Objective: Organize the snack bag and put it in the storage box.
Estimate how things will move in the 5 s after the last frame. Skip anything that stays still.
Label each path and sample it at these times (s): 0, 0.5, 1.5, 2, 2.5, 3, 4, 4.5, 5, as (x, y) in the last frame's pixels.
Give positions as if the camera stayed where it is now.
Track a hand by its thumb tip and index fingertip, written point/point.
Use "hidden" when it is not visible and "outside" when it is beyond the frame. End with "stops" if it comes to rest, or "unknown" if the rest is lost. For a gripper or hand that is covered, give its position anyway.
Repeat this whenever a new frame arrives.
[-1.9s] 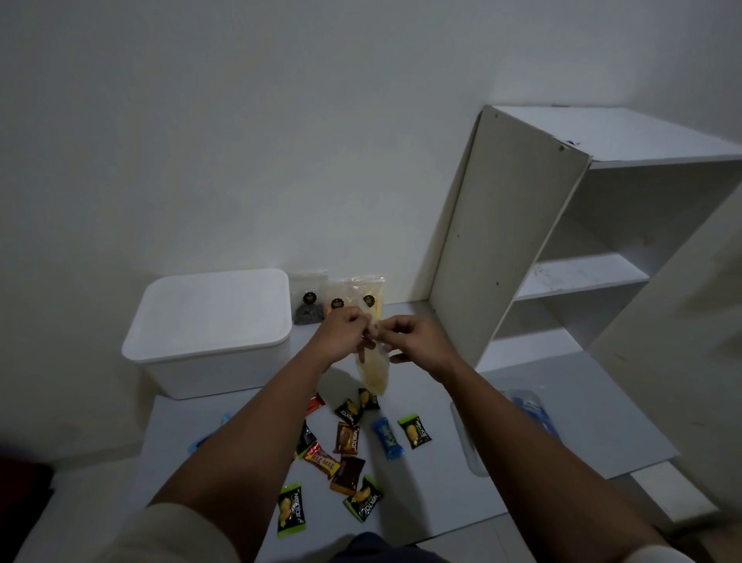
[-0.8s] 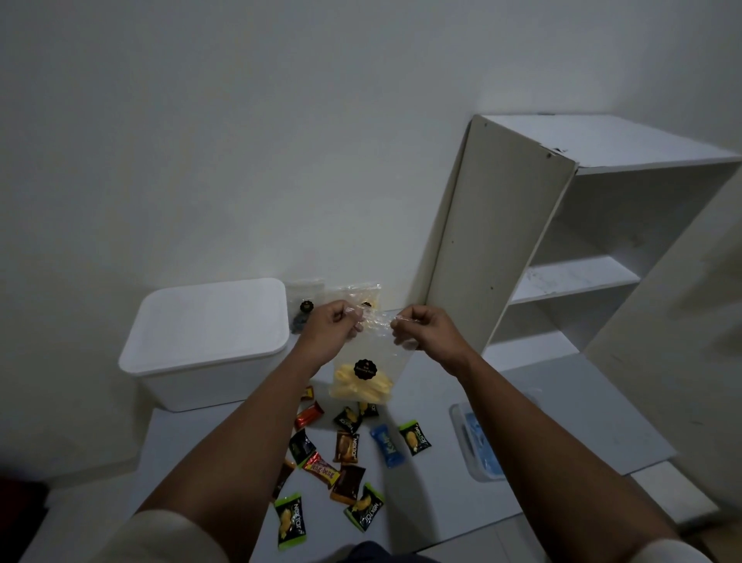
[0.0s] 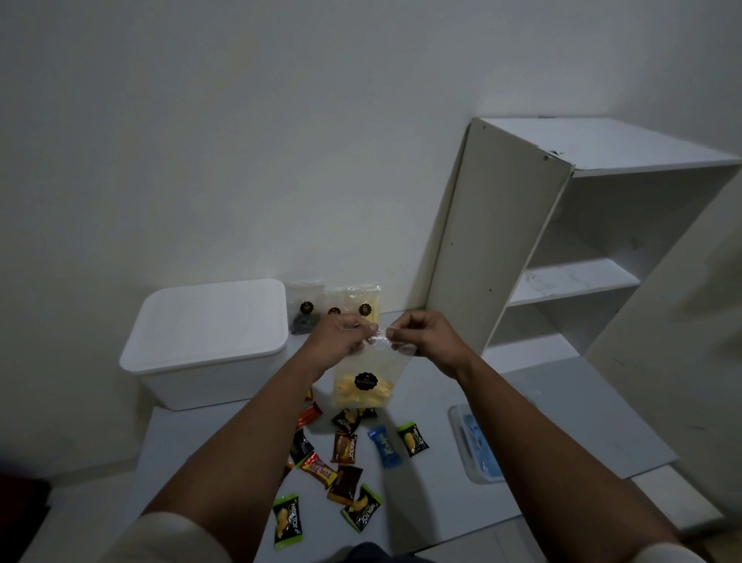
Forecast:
clear bag of yellow puff snacks: (366, 374) (397, 377) (493, 388) (506, 394) (475, 399) (439, 393) (393, 380) (380, 333) (385, 372)
left hand: (375, 325)/(376, 332) (397, 334)/(397, 340) (490, 340)/(494, 354) (498, 342)/(507, 357) (486, 344)/(486, 364) (454, 326)/(432, 342) (380, 344)/(383, 353) (381, 332)/(382, 341) (379, 325)/(383, 336)
right hand: (389, 334)/(390, 336) (410, 339)/(411, 345) (534, 343)/(532, 347) (559, 346)/(542, 352) (521, 363)/(524, 370) (467, 350)/(465, 360) (390, 341)/(388, 350) (392, 345)/(390, 342) (397, 338)/(395, 343)

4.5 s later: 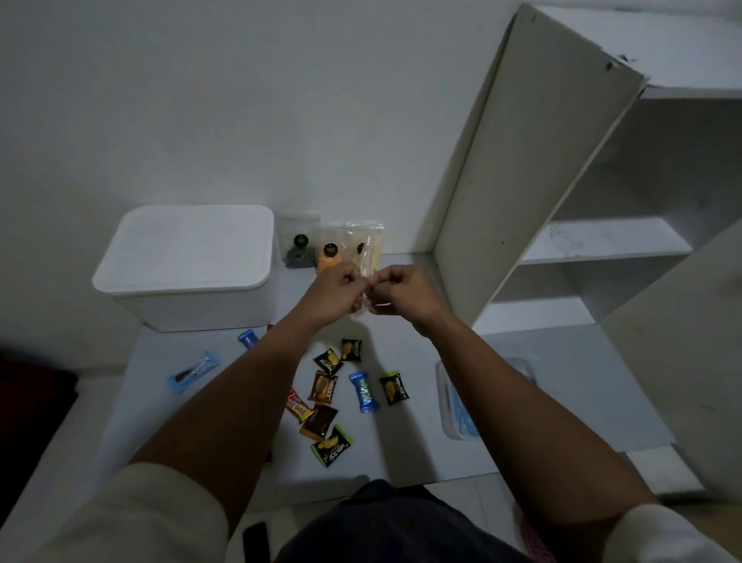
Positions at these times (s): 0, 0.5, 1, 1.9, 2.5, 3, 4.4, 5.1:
clear bag of yellow puff snacks: (366, 279) (368, 318) (391, 275) (399, 246) (404, 242) stops
white storage box lid: (188, 247) (188, 247) (188, 247) (188, 247) (188, 247) (183, 235) (353, 290) (348, 289)
left hand: (363, 280)/(362, 290) (363, 270)/(366, 284) (385, 230)/(383, 243) (382, 247)/(380, 245) (177, 216)/(167, 198) (107, 222)/(97, 229) (313, 296)/(310, 290) (308, 277)/(280, 265)
right hand: (372, 296)/(371, 292) (382, 287)/(379, 293) (415, 268)/(409, 266) (415, 246)/(425, 240) (277, 242)/(278, 244) (250, 231)/(258, 232) (412, 305)/(417, 298) (375, 280)/(377, 275)

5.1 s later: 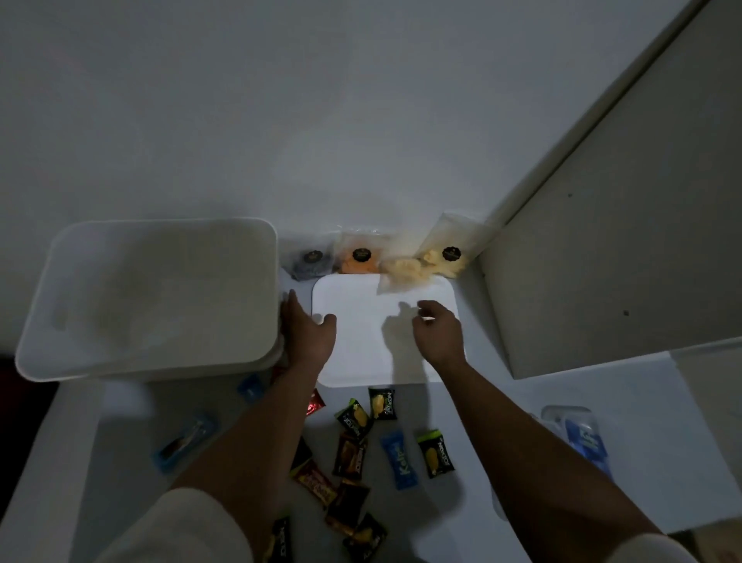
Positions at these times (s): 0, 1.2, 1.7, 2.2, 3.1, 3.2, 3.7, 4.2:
clear bag of yellow stick snacks: (403, 274) (403, 274) (403, 274) (403, 274) (403, 274) (403, 274) (403, 274) (417, 281)
clear bag of orange snacks: (361, 255) (380, 248) (270, 177) (213, 271) (210, 279) stops
clear bag of dark snacks: (312, 258) (346, 245) (180, 202) (154, 282) stops
left hand: (329, 314)/(290, 293) (324, 237)/(325, 245) (111, 191)/(123, 196) (97, 276)/(110, 280) (156, 275)/(161, 262) (176, 256)/(183, 242) (391, 293)/(400, 267) (412, 299)/(411, 301)
right hand: (418, 320)/(418, 307) (391, 240)/(387, 242) (304, 173)/(291, 171) (214, 255)/(201, 252) (205, 273)/(212, 273) (225, 263)/(226, 270) (457, 260)/(451, 262) (452, 251)/(474, 251)

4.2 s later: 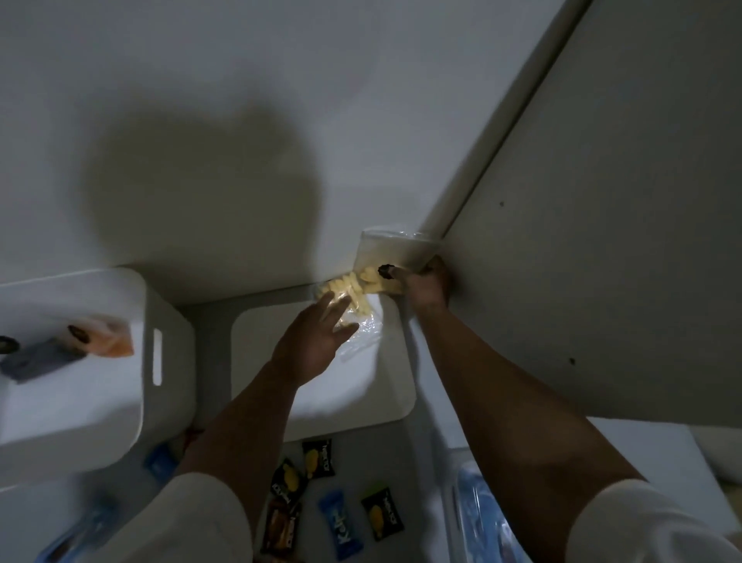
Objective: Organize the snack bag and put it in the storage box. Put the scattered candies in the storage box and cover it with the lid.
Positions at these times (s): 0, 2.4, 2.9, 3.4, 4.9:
clear bag of yellow puff snacks: (388, 267) (133, 328) (150, 330) (112, 341) (116, 346)
clear bag of yellow stick snacks: (351, 306) hidden (66, 356) (73, 351) (61, 361)
clear container of light blue packets: hidden hidden (467, 488) (467, 488) (494, 528)
clear container of blue and red packets: (547, 473) (547, 473) (547, 473) (547, 473) (563, 487)
right hand: (385, 270)/(413, 266) (104, 325)/(118, 324) (83, 348)/(171, 316) (48, 355)/(117, 339) (620, 519)/(614, 519)

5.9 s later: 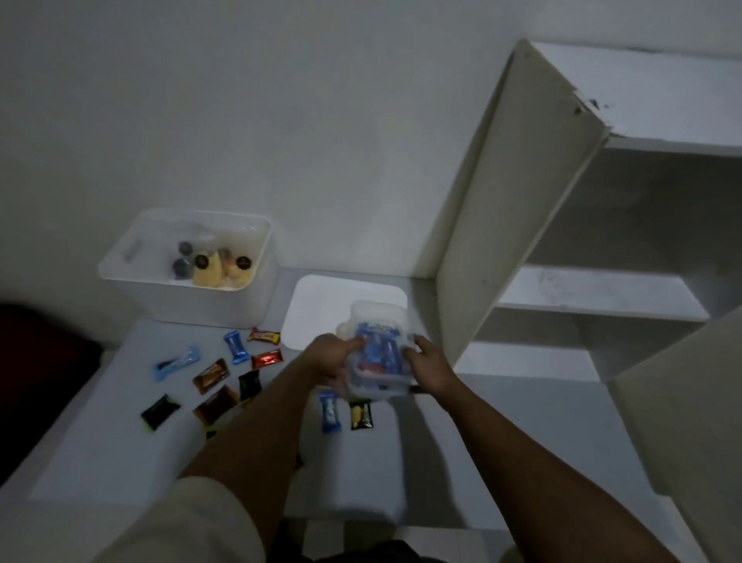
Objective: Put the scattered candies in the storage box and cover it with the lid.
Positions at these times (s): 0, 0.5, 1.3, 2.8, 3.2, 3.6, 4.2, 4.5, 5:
clear container of light blue packets: (373, 374) (220, 262) hidden hidden hidden hidden hidden hidden hidden
clear container of blue and red packets: (378, 346) (223, 237) (233, 269) stops
large bunch of assorted wrapped candies: (220, 402) (220, 402) (220, 402) (220, 402) (252, 412) (250, 408) (262, 409) (261, 404) (262, 394)
left hand: (368, 344)/(353, 365) (196, 215)/(191, 232) (217, 282)/(211, 287) (197, 463)/(197, 394) (233, 449)/(234, 401) (204, 434)/(209, 371) (242, 423)/(238, 400) (246, 404)/(239, 389) (234, 402)/(236, 380)
right hand: (403, 349)/(401, 338) (235, 222)/(253, 207) (220, 284)/(233, 276) (253, 471)/(309, 399) (243, 458)/(291, 400) (243, 449)/(274, 393) (258, 423)/(269, 405) (259, 404)/(273, 390) (260, 391)/(271, 382)

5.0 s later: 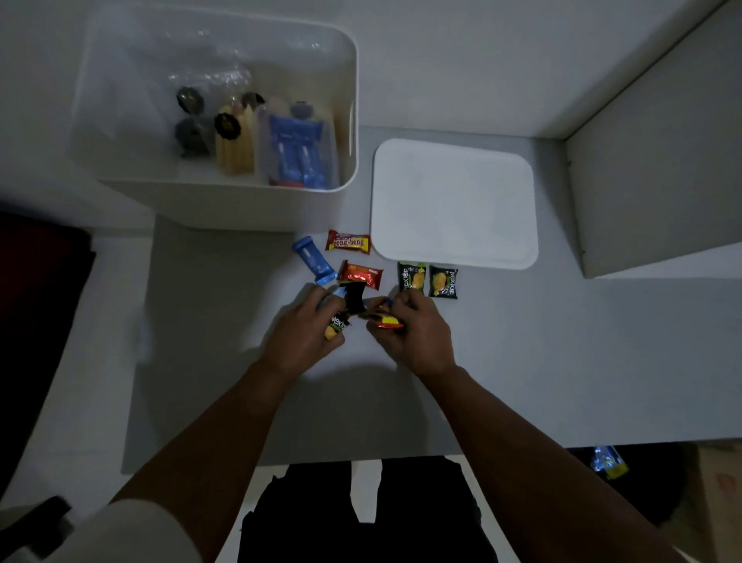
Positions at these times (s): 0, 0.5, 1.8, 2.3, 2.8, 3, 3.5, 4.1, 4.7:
large bunch of assorted wrapped candies: (359, 317) (338, 242) (208, 168) stops
small bunch of assorted wrapped candies: (363, 273) (363, 273) (363, 273) (360, 279) (357, 280) (361, 273) (362, 280) (349, 283) (346, 310)
left hand: (337, 337)/(335, 311) (322, 269)/(303, 239) (318, 387)/(290, 308) (367, 311)/(348, 251) (357, 305)/(344, 263) (349, 287)/(345, 238) (335, 284)/(333, 269) (330, 290)/(327, 265) (321, 323)/(327, 308)
right hand: (372, 325)/(380, 310) (350, 255)/(369, 245) (473, 248)/(467, 240) (381, 295)/(391, 271) (393, 281)/(396, 281) (375, 287)/(382, 281) (365, 293)/(371, 284) (359, 296)/(359, 267) (352, 326)/(367, 300)

